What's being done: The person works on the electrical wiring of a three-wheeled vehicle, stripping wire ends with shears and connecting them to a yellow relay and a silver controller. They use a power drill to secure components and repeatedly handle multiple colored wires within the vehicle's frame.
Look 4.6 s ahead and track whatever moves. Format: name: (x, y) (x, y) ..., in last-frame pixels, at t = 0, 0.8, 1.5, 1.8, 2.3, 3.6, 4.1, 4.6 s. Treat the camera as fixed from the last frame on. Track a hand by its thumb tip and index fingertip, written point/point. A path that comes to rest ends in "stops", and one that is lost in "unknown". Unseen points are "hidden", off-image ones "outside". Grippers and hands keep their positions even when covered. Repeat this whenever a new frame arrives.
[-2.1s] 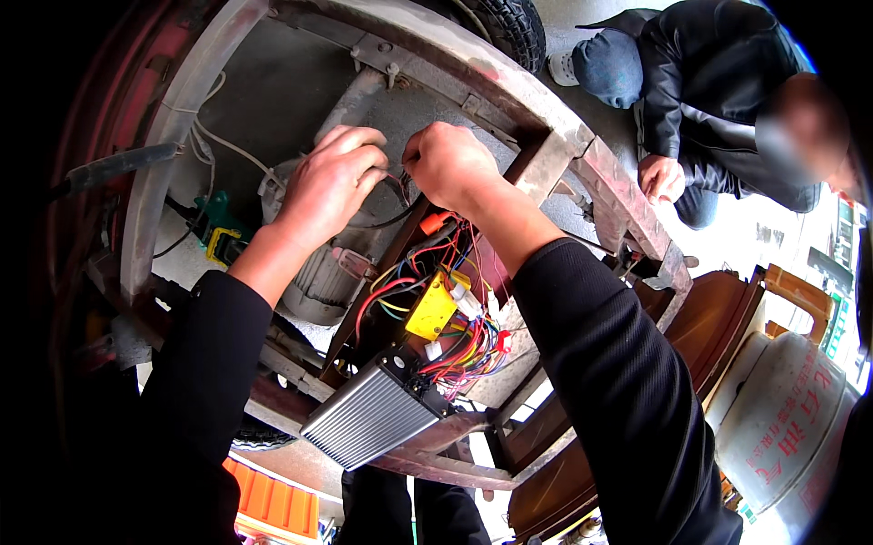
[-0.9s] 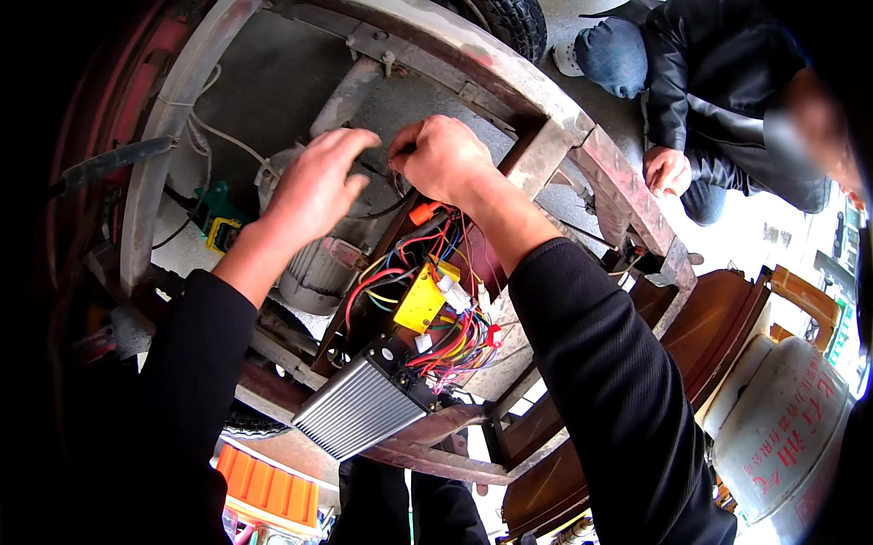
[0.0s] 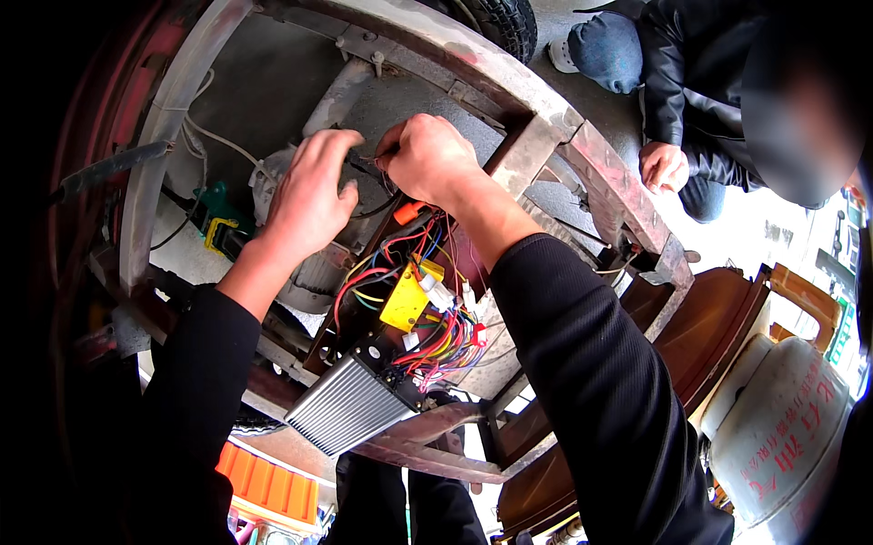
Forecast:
left hand: (353, 176)/(358, 147) (356, 176)/(360, 153) (359, 171)/(365, 152) (361, 164)/(371, 170) (360, 159)/(365, 161) (360, 175)/(362, 155) (365, 152)/(371, 160) (365, 158)/(362, 155)

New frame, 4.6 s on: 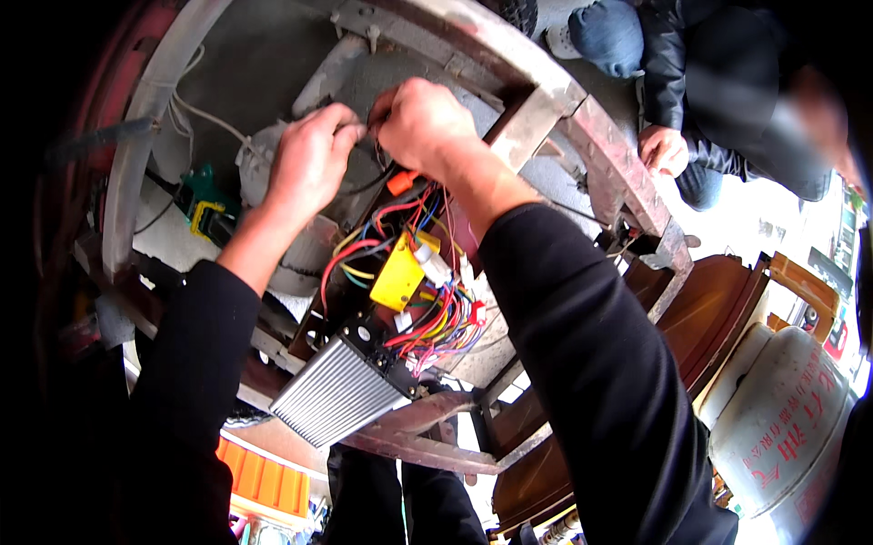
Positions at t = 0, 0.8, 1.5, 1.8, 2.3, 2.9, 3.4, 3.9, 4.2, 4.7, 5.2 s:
thin red wires with black sleeve: (371, 136) (376, 127) (374, 130) (370, 126) (370, 123) (381, 120) (411, 120) (402, 127) (437, 141) stops
left hand: (357, 132)/(355, 128) (354, 132)/(358, 137) (360, 128)/(366, 137) (352, 144)/(356, 121) (353, 118)/(359, 136) (367, 119)/(363, 113) (376, 117)/(366, 107) (349, 129)/(339, 119) (271, 246)/(269, 245) (559, 481)/(551, 427) (500, 526)/(503, 490)
right hand: (387, 132)/(377, 126) (383, 137)/(376, 133) (386, 136)/(378, 133) (388, 136)/(377, 133) (387, 132)/(377, 131) (587, 310)/(584, 294) (550, 478)/(546, 470) (524, 512)/(517, 504) (598, 510)/(577, 517) (641, 529)/(616, 489) (606, 499)/(598, 489)

